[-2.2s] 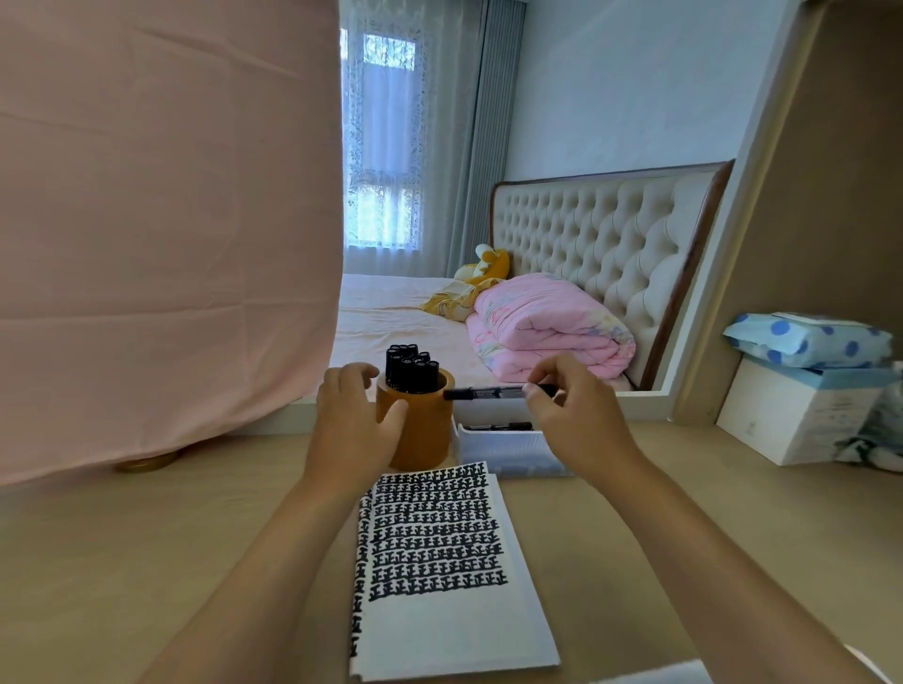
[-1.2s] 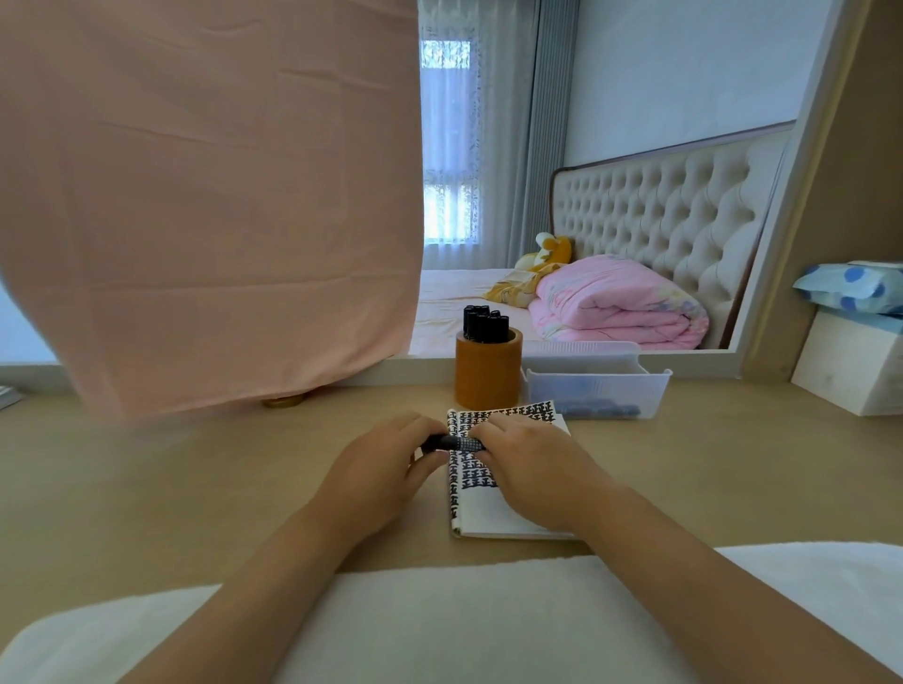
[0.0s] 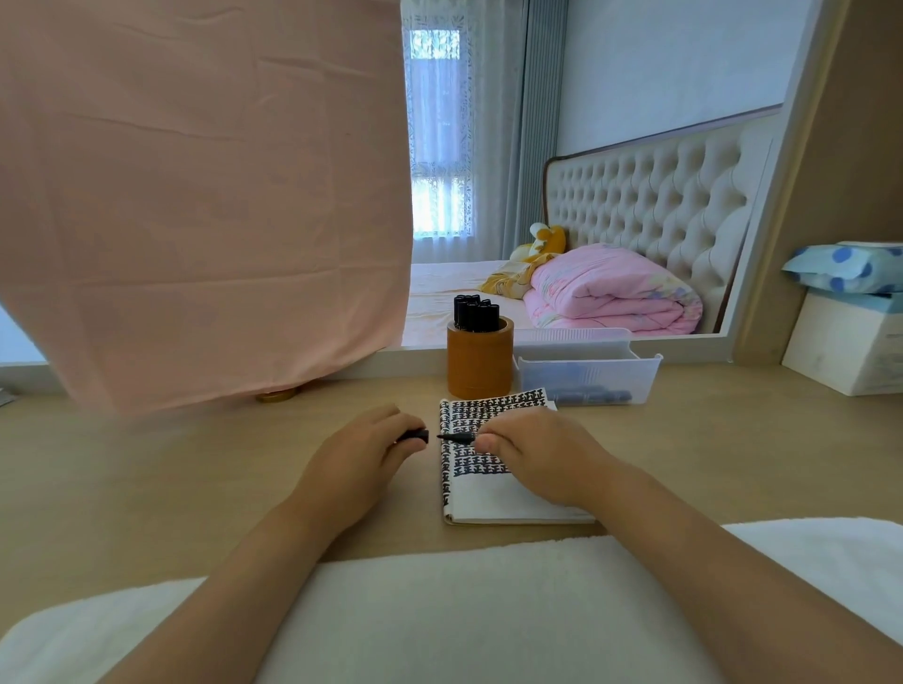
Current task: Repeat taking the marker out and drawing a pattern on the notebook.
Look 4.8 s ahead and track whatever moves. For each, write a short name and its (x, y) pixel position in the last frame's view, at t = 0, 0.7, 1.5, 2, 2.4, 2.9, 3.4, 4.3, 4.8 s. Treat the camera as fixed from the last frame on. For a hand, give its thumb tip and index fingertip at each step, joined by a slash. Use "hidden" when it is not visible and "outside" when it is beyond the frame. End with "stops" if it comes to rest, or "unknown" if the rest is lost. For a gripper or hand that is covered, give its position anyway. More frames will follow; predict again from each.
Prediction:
black marker: (477, 439) (490, 427) (511, 446) (507, 454) (510, 456) (509, 457) (520, 438) (474, 435) (462, 452)
black marker cap: (415, 436) (413, 460) (401, 451) (406, 454) (405, 454) (406, 454) (406, 453) (411, 452) (423, 459)
left hand: (421, 435)/(426, 428) (430, 461)/(439, 442) (444, 521)/(468, 493) (444, 523)/(470, 492) (443, 523)/(469, 494) (443, 522)/(469, 491) (442, 518)/(468, 489) (408, 456)/(415, 445) (419, 457)/(431, 459)
right hand: (473, 432)/(489, 457) (504, 429)/(464, 387) (466, 463)/(476, 460) (462, 472)/(476, 473) (465, 476)/(477, 476) (461, 479)/(473, 476) (471, 450)/(483, 452) (476, 439)/(466, 416) (463, 453)/(449, 444)

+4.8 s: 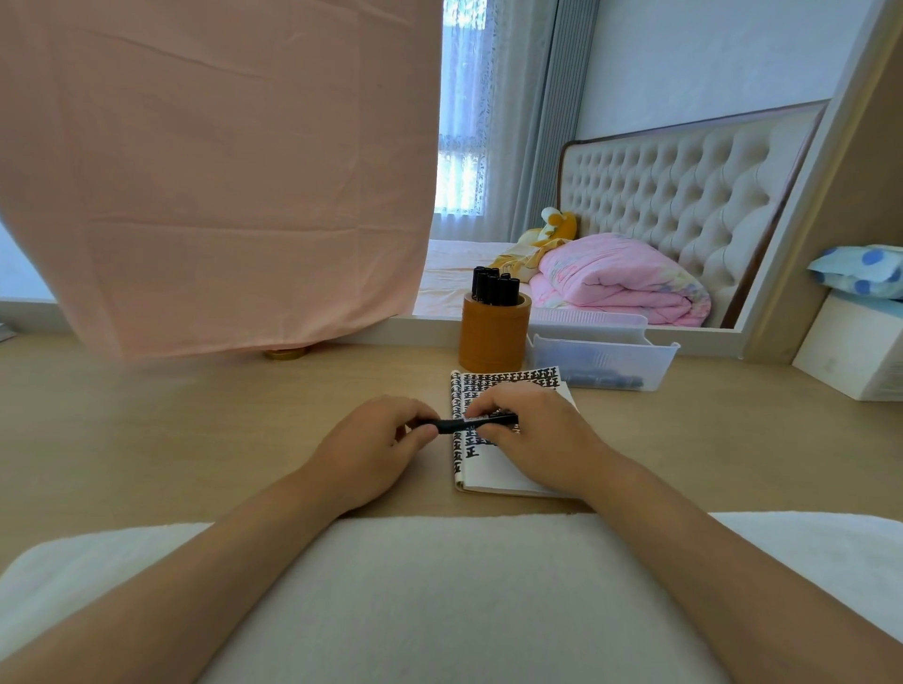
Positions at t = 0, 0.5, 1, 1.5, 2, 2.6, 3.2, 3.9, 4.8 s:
black marker: (477, 422) (470, 423) (470, 411) (558, 291) (519, 269) (518, 284) hidden hidden hidden
black marker: hidden hidden hidden hidden hidden hidden (551, 352) (579, 292) (480, 415)
black marker cap: (437, 426) (441, 427) (444, 406) (561, 258) (520, 250) (518, 274) hidden hidden hidden
black marker cap: hidden hidden hidden hidden hidden hidden hidden (552, 291) (453, 413)
left hand: (434, 423)/(445, 426) (440, 426)/(442, 443) (451, 408)/(460, 401) (492, 279)/(485, 258) (510, 285)/(494, 250) (526, 271)/(525, 234) (523, 312)/(504, 259) (512, 294)/(505, 248) (464, 421)/(471, 404)
right hand: (478, 423)/(465, 413) (472, 419)/(460, 416) (474, 407)/(457, 413) (555, 283)/(550, 276) (515, 271)/(512, 272) (517, 297)/(514, 306) (564, 353)/(550, 356) (585, 305)/(577, 291) (482, 409)/(482, 424)

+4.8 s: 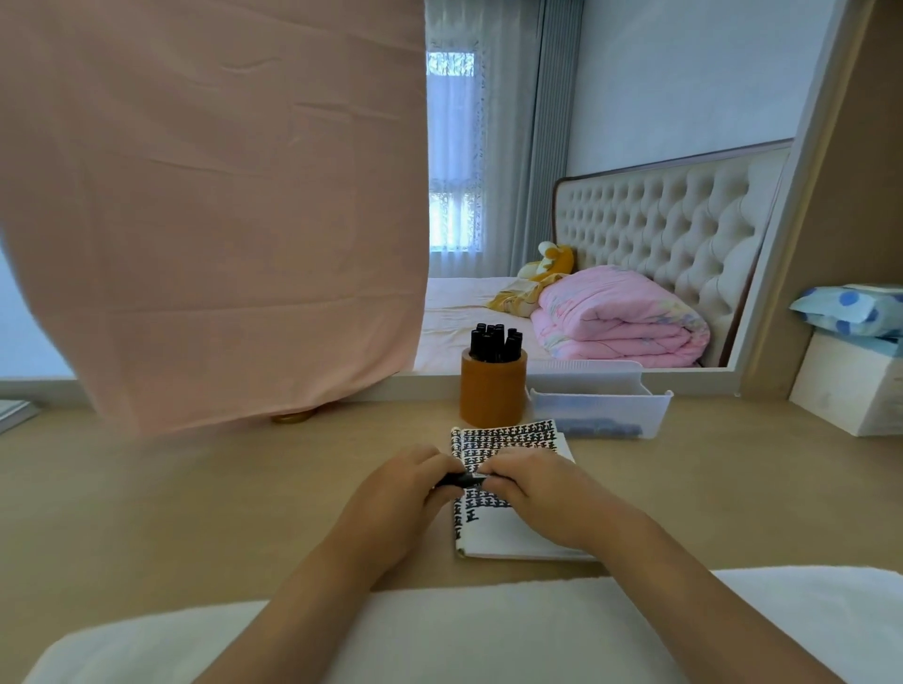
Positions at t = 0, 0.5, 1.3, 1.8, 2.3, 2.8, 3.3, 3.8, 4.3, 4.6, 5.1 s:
black marker: (477, 479) (482, 471) (520, 448) (535, 457) (534, 482) (529, 489) (535, 486) (533, 492) (546, 471) (536, 446) (499, 453)
black marker cap: (451, 479) (463, 473) (430, 492) (436, 503) (445, 539) (446, 538) (447, 537) (447, 538) (445, 536) (436, 509) (432, 477)
left hand: (461, 487)/(468, 469) (463, 467)/(463, 485) (436, 489)/(444, 477) (447, 490)/(459, 471) (467, 550)/(485, 534) (464, 550)/(485, 535) (467, 550)/(485, 534) (466, 549)/(486, 533) (466, 546)/(484, 532) (429, 492)/(441, 468) (425, 486)/(431, 476)
right hand: (479, 474)/(480, 488) (486, 469)/(478, 464) (520, 455)/(497, 428) (501, 450)/(491, 454) (487, 497)/(499, 496) (482, 505)/(500, 505) (487, 504)/(502, 505) (483, 510)/(497, 510) (497, 476)/(509, 480) (516, 450)/(496, 423) (505, 460)/(498, 446)

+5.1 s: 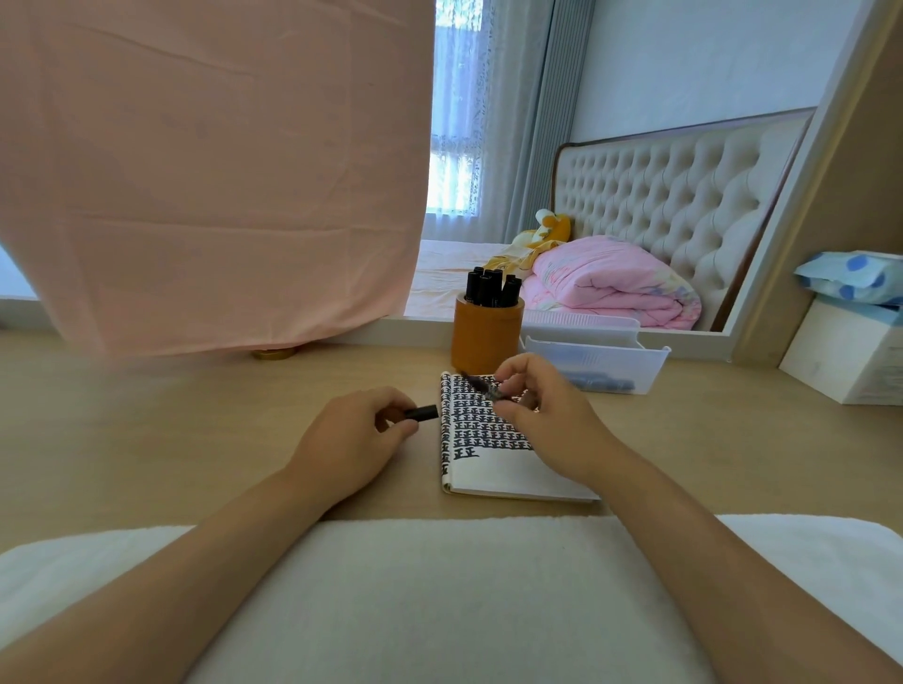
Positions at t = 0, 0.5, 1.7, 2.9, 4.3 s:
black marker: (492, 391) (470, 416) (531, 322) hidden hidden
black marker cap: (420, 413) (430, 419) (529, 290) hidden hidden
left hand: (413, 422)/(420, 411) (426, 424)/(434, 414) (470, 323)/(466, 285) (513, 280)/(515, 264) (509, 349)/(520, 329)
right hand: (498, 399)/(492, 384) (479, 414)/(463, 401) (524, 319)/(524, 309) (548, 321)/(537, 328) (555, 354)/(563, 347)

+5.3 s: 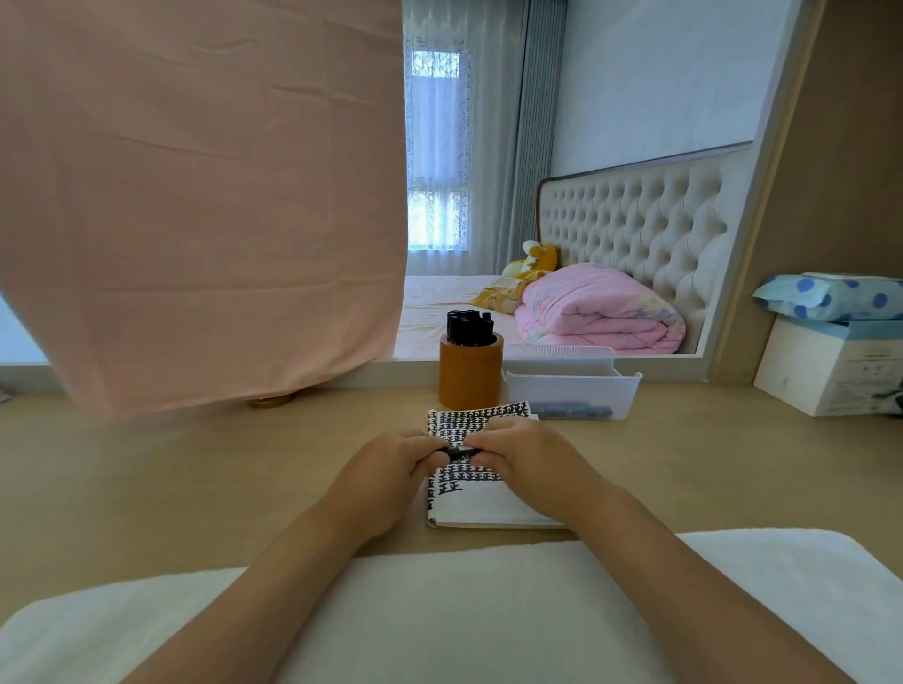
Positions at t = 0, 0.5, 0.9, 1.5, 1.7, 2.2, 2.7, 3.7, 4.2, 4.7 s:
black marker: (468, 453) (464, 458) (484, 443) (500, 441) (518, 427) (514, 452) (511, 461) (518, 462) (531, 443) (496, 432)
black marker cap: (449, 453) (443, 457) (419, 452) (410, 466) stops
left hand: (446, 450)/(455, 451) (440, 450)/(445, 456) (415, 446)/(415, 468) (423, 460)/(421, 449) (427, 464)/(433, 443) (448, 520)/(465, 499) (446, 525)/(463, 500) (445, 524)/(462, 500) (447, 521)/(462, 498) (409, 468)/(414, 444)
right hand: (471, 451)/(458, 443) (463, 455)/(470, 480) (481, 445)/(471, 432) (508, 428)/(473, 408) (478, 440)/(475, 418) (470, 461)/(481, 463) (468, 474)/(486, 475) (468, 479)/(484, 478) (482, 451)/(496, 452) (497, 426)/(467, 403)

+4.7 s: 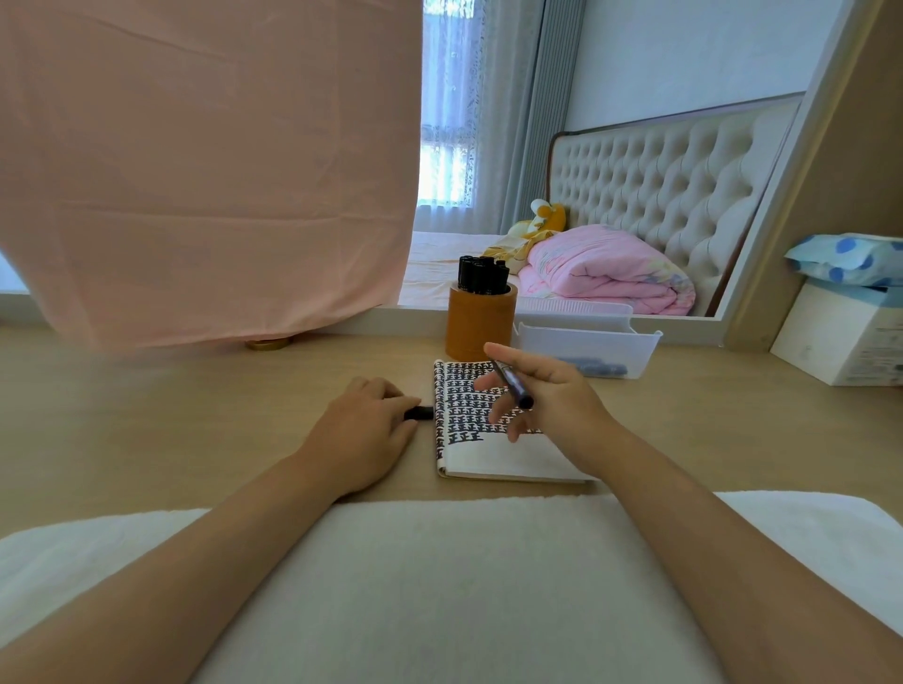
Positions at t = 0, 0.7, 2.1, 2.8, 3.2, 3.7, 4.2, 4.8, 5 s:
black marker: (511, 382) (481, 401) (536, 308) (514, 251) (502, 270) hidden hidden hidden hidden
black marker: hidden hidden hidden hidden hidden hidden (553, 344) (550, 291) (535, 296)
black marker cap: (419, 413) (425, 403) (524, 271) (520, 227) (502, 254) hidden hidden hidden hidden
left hand: (415, 415)/(421, 392) (426, 404)/(437, 398) (464, 311)/(465, 288) (481, 261)/(480, 242) (504, 254)/(504, 222) (518, 274)/(519, 242) (508, 297)/(496, 251) (511, 276)/(503, 234) (517, 296)/(525, 268)
right hand: (512, 376)/(482, 350) (485, 404)/(472, 387) (529, 292)/(522, 293) (515, 249)/(512, 242) (502, 271)/(495, 273) (554, 334)/(547, 336) (547, 338)/(544, 342) (555, 294)/(551, 293) (540, 299)/(532, 299)

